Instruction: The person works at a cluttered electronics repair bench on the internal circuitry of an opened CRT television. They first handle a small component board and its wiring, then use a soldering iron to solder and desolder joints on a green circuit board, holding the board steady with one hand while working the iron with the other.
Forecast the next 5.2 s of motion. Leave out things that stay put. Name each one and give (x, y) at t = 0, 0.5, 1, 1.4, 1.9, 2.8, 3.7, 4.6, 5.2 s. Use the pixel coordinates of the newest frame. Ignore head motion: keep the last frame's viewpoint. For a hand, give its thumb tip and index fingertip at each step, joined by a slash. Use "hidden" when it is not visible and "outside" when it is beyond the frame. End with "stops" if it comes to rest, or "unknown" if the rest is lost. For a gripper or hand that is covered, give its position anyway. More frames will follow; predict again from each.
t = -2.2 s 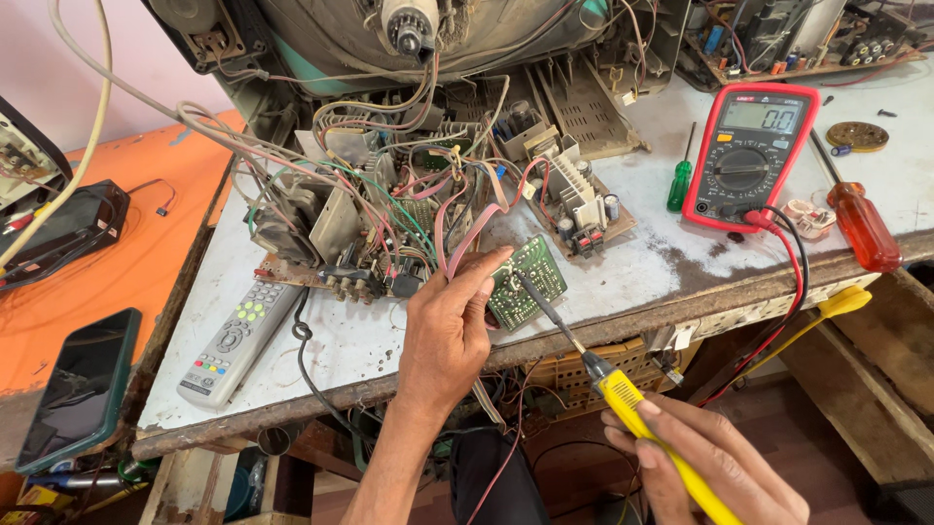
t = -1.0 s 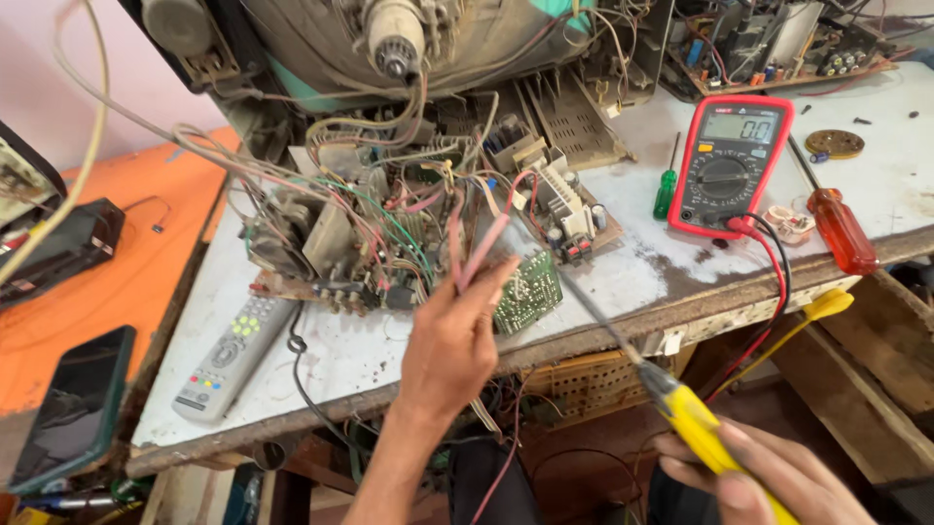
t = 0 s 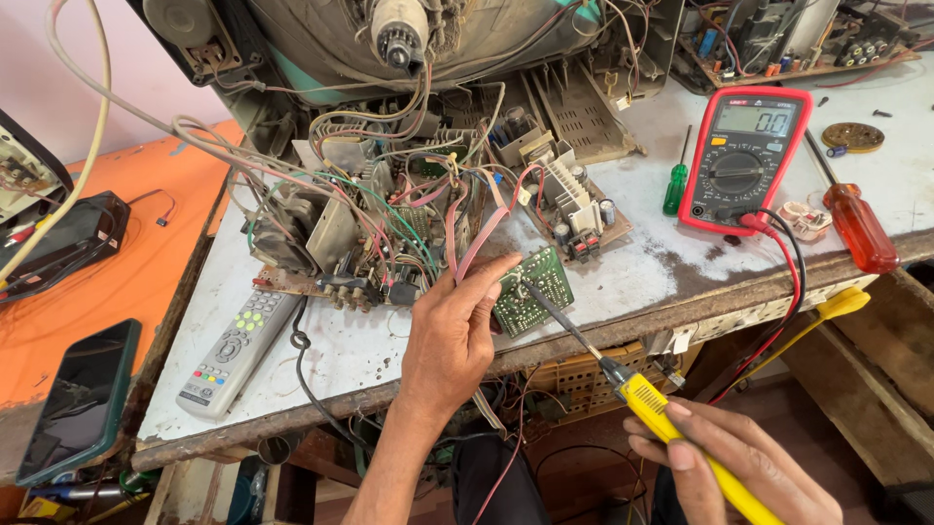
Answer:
small green circuit board: (533, 292) (533, 291) (531, 291) (518, 264) (524, 289) (531, 291) stops
yellow soldering iron: (645, 400) (616, 413) (631, 404) (668, 438) (723, 425) (625, 439) (614, 438) (646, 424) (638, 422)
left hand: (493, 287)/(514, 253) (492, 287)/(512, 253) (491, 289)/(514, 254) (473, 287)/(504, 240) (483, 281)/(499, 248) (488, 284)/(502, 250) (486, 285)/(506, 252) (495, 300)/(511, 263) (494, 299)/(510, 264)
right hand: (684, 432)/(675, 403) (642, 452)/(643, 424) (671, 439)/(674, 405) (711, 469)/(679, 449) (744, 457)/(722, 417) (660, 492)/(655, 452) (650, 488)/(647, 451) (704, 471)/(685, 430) (698, 463)/(679, 426)

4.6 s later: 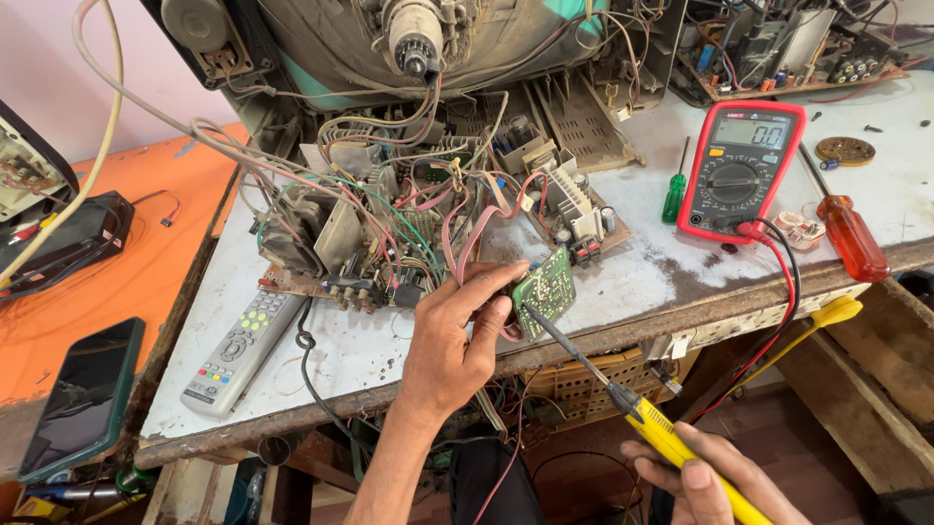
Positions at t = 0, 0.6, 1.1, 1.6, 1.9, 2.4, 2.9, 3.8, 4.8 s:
small green circuit board: (544, 293) (541, 293) (540, 292) (521, 271) (532, 280) (544, 287) (542, 286) (540, 285) (525, 264)
yellow soldering iron: (649, 423) (642, 421) (635, 424) (708, 437) (725, 428) (644, 422) (627, 423) (619, 424) (709, 435)
left hand: (505, 300)/(522, 264) (504, 298)/(520, 265) (503, 297)/(519, 263) (502, 280)/(524, 240) (498, 291)/(518, 247) (500, 292)/(517, 256) (500, 292)/(517, 256) (499, 292)/(516, 257) (480, 295)/(511, 247)
right hand: (706, 467)/(687, 429) (700, 460)/(682, 425) (680, 474)/(675, 429) (753, 471)/(705, 448) (784, 481)/(741, 439) (689, 477)/(687, 431) (669, 465)/(660, 426) (663, 464)/(661, 425) (758, 470)/(700, 455)

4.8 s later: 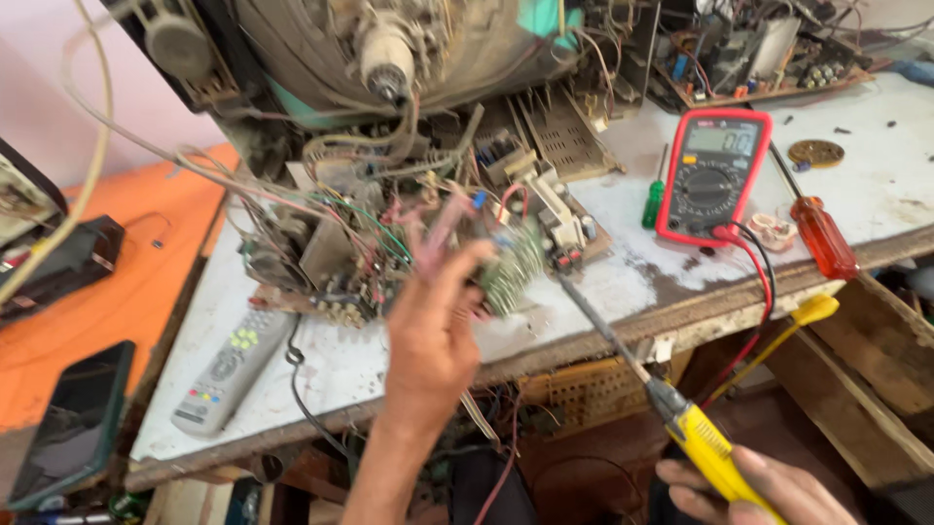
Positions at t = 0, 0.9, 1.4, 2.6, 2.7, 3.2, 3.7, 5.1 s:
small green circuit board: (509, 271) (518, 301) (518, 303) (518, 303) (519, 304) (526, 302) (534, 307) (540, 312)
yellow soldering iron: (696, 432) (616, 425) (619, 414) (620, 417) (621, 417) (630, 420) (636, 424) (633, 431)
left hand: (467, 303)/(495, 256) (474, 307)/(493, 273) (478, 305)/(496, 274) (481, 310)/(497, 275) (482, 310)/(498, 276) (494, 318)/(509, 280) (504, 325)/(515, 286) (510, 322)/(522, 292)
right hand: (743, 464)/(689, 452) (660, 470)/(647, 432) (662, 456)/(662, 416) (664, 465)/(658, 422) (665, 464)/(659, 421) (678, 471)/(665, 427) (694, 472)/(678, 427) (695, 466)/(670, 431)

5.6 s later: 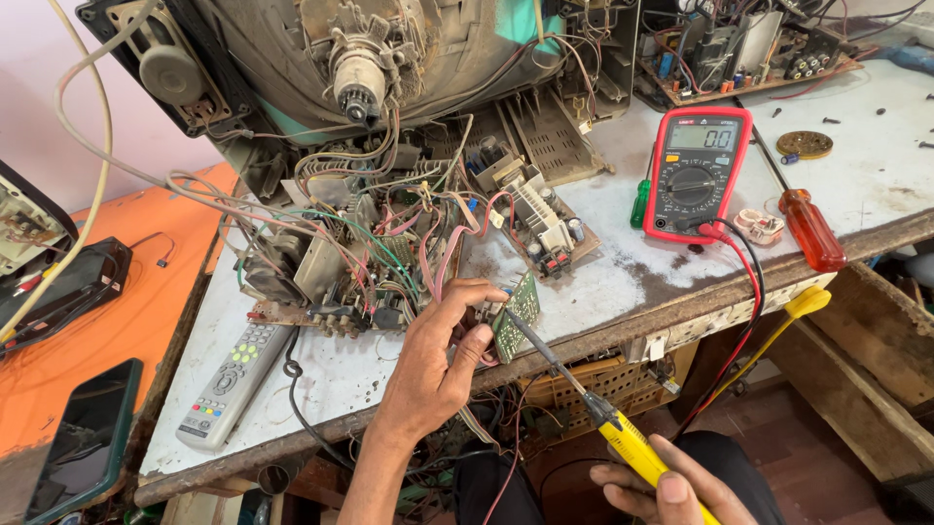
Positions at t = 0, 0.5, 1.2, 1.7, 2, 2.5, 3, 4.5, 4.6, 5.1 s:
small green circuit board: (515, 316) (516, 317) (514, 317) (514, 316) (515, 317) (511, 318) (514, 320) (510, 324) (508, 321) (499, 307)
yellow soldering iron: (623, 436) (607, 443) (581, 455) (559, 461) (557, 461) (562, 462) (564, 466) (568, 469) (570, 473) (655, 472)
left hand: (488, 326)/(501, 298) (488, 327)/(499, 298) (485, 331)/(498, 299) (486, 327)/(500, 298) (487, 328)/(499, 299) (487, 329)/(497, 302) (490, 333)/(495, 305) (488, 339)/(490, 312) (480, 335)/(485, 308) (482, 300)/(482, 281)
right hand: (683, 472)/(661, 432) (647, 499)/(640, 451) (612, 486)/(604, 457) (565, 495)/(577, 456) (564, 487)/(575, 451) (571, 499)/(574, 452) (565, 496)/(580, 450) (570, 493)/(585, 452) (575, 491)/(590, 451) (663, 507)/(660, 458)

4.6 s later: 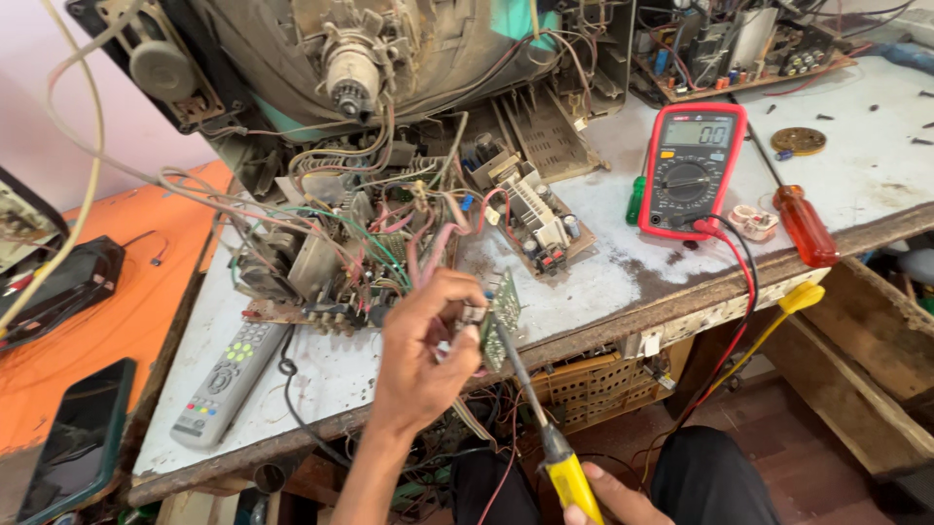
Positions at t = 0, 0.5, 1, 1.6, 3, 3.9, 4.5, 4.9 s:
small green circuit board: (501, 319) (492, 305) (504, 309) (504, 309) (505, 311) (507, 315) (499, 310) (493, 295)
yellow soldering iron: (565, 471) (649, 469) (596, 469) (584, 476) (623, 443) (629, 439) (639, 445) (696, 435)
left hand: (472, 333)/(478, 306) (475, 298)/(475, 279) (474, 315)/(488, 296) (475, 314)/(489, 297) (479, 324)/(490, 299) (479, 326)/(486, 305) (468, 319)/(476, 298) (488, 297)/(491, 275)
right hand: (569, 489)/(584, 449) (657, 504)/(654, 456) (613, 498)/(607, 465) (599, 505)/(595, 471) (682, 474)/(654, 447) (686, 465)/(660, 439) (708, 481)/(676, 445) (775, 483)/(738, 438)

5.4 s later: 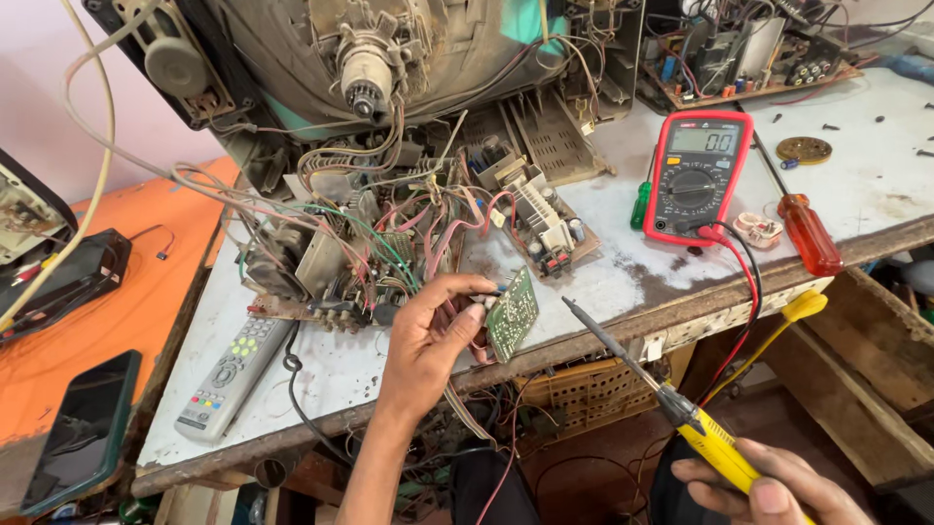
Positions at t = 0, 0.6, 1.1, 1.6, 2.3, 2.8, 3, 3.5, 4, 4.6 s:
yellow soldering iron: (705, 435) (656, 443) (636, 434) (632, 426) (633, 423) (634, 424) (634, 424) (637, 420) (645, 435) (639, 441)
left hand: (477, 311)/(490, 293) (492, 315)/(501, 301) (498, 316)/(500, 304) stops
right hand: (777, 483)/(747, 435) (720, 492)/(696, 446) (690, 478)/(670, 437) (690, 471)/(671, 431) (690, 466)/(668, 435) (694, 465)/(671, 429) (696, 463)/(673, 429) (701, 455)/(674, 424) (707, 476)/(680, 442) (697, 477)/(670, 449)

